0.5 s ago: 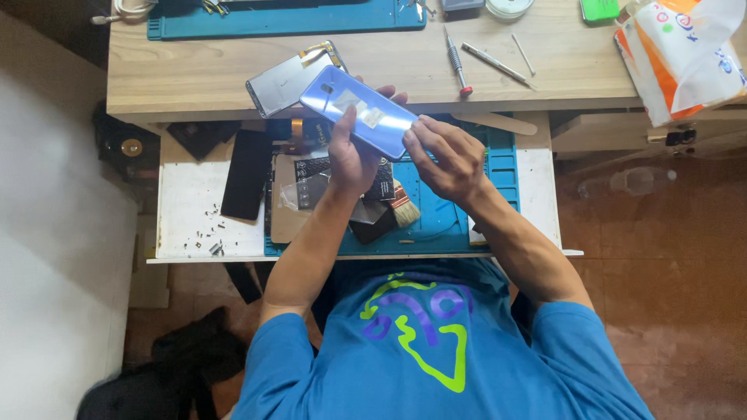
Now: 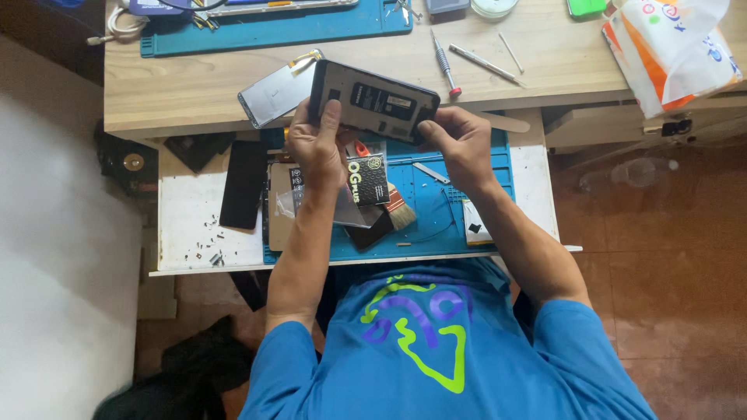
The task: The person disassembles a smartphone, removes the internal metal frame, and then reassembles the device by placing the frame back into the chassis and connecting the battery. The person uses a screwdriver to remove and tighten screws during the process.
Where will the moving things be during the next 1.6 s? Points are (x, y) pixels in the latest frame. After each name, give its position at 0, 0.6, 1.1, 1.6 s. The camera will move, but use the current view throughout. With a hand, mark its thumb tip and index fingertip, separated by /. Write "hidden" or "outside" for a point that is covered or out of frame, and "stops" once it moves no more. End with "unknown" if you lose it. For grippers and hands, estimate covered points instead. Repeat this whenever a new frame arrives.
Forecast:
blue smartphone chassis: (375, 103) (380, 110) (380, 119) (368, 132)
left hand: (330, 104)/(325, 96) (340, 104)/(339, 92) (363, 150)/(341, 89) (342, 129)/(342, 85)
right hand: (423, 123)/(421, 117) (430, 118)/(424, 117) (419, 129)/(406, 132) (403, 153)/(402, 123)

